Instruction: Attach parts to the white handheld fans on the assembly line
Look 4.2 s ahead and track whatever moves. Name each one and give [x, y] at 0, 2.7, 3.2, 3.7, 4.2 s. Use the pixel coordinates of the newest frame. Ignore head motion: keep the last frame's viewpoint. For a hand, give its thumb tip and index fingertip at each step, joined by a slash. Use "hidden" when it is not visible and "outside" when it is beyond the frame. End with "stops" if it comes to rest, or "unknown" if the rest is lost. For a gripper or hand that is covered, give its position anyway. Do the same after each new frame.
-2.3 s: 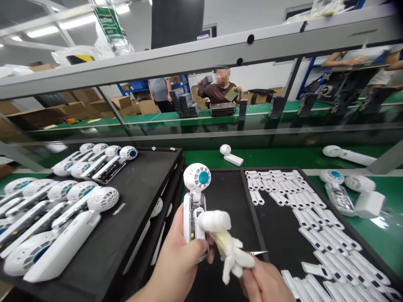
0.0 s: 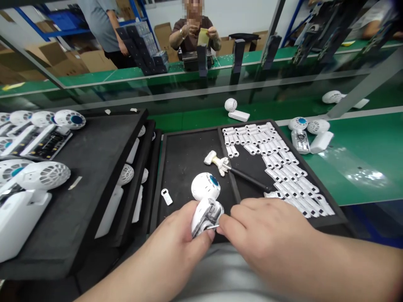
metal tweezers: [213, 227] hidden hidden [217, 208] [217, 208]
white handheld fan: [26, 210] outside outside outside hidden
left hand: [212, 227]/[209, 233] outside [15, 224]/[44, 203] [43, 196]/[64, 172] outside/[96, 220]

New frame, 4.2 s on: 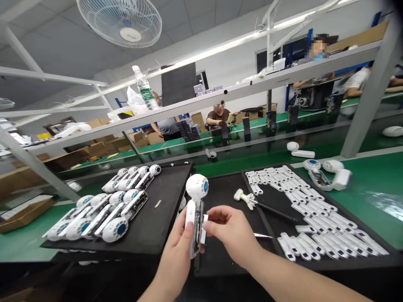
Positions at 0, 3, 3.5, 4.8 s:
cloth-wrapped mallet: [247, 199] [278, 209] [243, 209] [254, 185]
white handheld fan: [196, 214] [216, 196] [215, 188] [204, 171]
white plastic cover plate: [204, 229] [219, 195] [217, 188] [204, 170]
left hand: [191, 220]/[189, 207] [228, 195]/[224, 197] [222, 180]/[221, 185] [211, 175]/[208, 167]
right hand: [201, 228]/[207, 220] [253, 208]/[249, 215] [258, 212]/[257, 215] [234, 178]/[231, 184]

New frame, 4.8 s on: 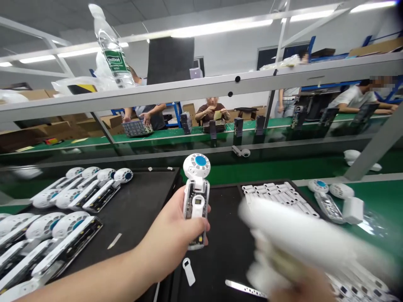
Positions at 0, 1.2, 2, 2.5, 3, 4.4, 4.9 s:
cloth-wrapped mallet: [293, 260] [234, 244] [240, 253] [240, 253] [240, 253] [247, 224] [254, 219]
white handheld fan: [196, 201] [207, 201] [193, 169] [201, 171] stops
white handheld fan: [108, 190] [108, 190] [114, 187] [118, 185] [141, 171] [221, 184] [221, 187]
white plastic cover plate: [198, 210] [210, 211] [194, 175] hidden hidden hidden hidden
white plastic cover plate: hidden hidden hidden [270, 224] [266, 228] [221, 195] [219, 199]
left hand: [210, 224]/[204, 201] [220, 234]/[212, 208] [198, 165]/[199, 168] [125, 202]/[110, 197] [144, 182]/[142, 184] [226, 204]/[221, 187] [229, 206]/[226, 191]
right hand: [258, 242]/[243, 239] [244, 251]/[245, 266] [270, 224]/[266, 211] [272, 227]/[270, 226] [268, 228]/[267, 223] [258, 233]/[247, 237] [266, 232]/[265, 241]

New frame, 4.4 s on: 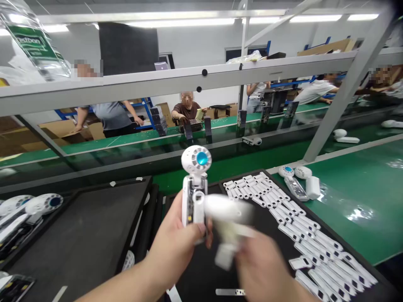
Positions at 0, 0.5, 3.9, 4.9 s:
cloth-wrapped mallet: [230, 233] [237, 222] hidden [229, 242]
white handheld fan: [196, 195] [196, 199] [206, 167] [206, 167]
white handheld fan: hidden hidden [159, 223] [201, 192]
white plastic cover plate: hidden hidden [217, 259] [178, 211]
left hand: [204, 218]/[198, 196] [207, 219]/[204, 200] [172, 242]/[167, 216] [178, 231]/[183, 197]
right hand: [242, 242]/[232, 249] [250, 234]/[250, 243] [219, 250]/[222, 241] unknown

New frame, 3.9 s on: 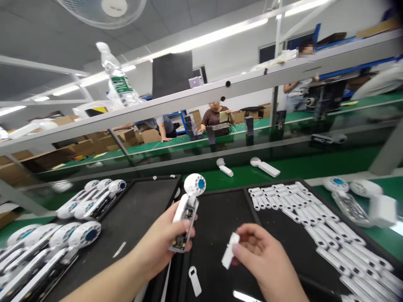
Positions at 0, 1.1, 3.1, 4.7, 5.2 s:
white handheld fan: [187, 212] [223, 193] hidden [221, 172] [221, 172]
white plastic cover plate: [230, 250] [200, 202] hidden hidden hidden
left hand: [193, 222]/[192, 204] [198, 217]/[205, 193] unknown

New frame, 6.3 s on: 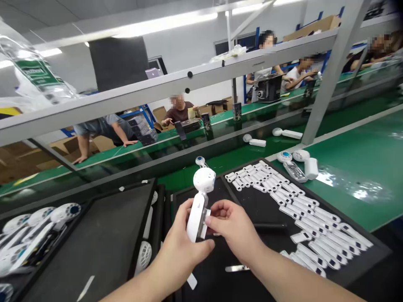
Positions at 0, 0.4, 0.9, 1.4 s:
cloth-wrapped mallet: [229, 224] [229, 224] [239, 202] [236, 234]
white handheld fan: [200, 206] [191, 205] [177, 201] [181, 204]
white plastic cover plate: [205, 224] [196, 218] [179, 208] [183, 215]
left hand: [212, 241]/[197, 202] [199, 235]/[193, 203] [184, 222]/[181, 202] [188, 235]/[185, 209]
right hand: [204, 221]/[210, 212] [208, 230]/[208, 207] [245, 218]/[236, 218] [232, 241]/[220, 232]

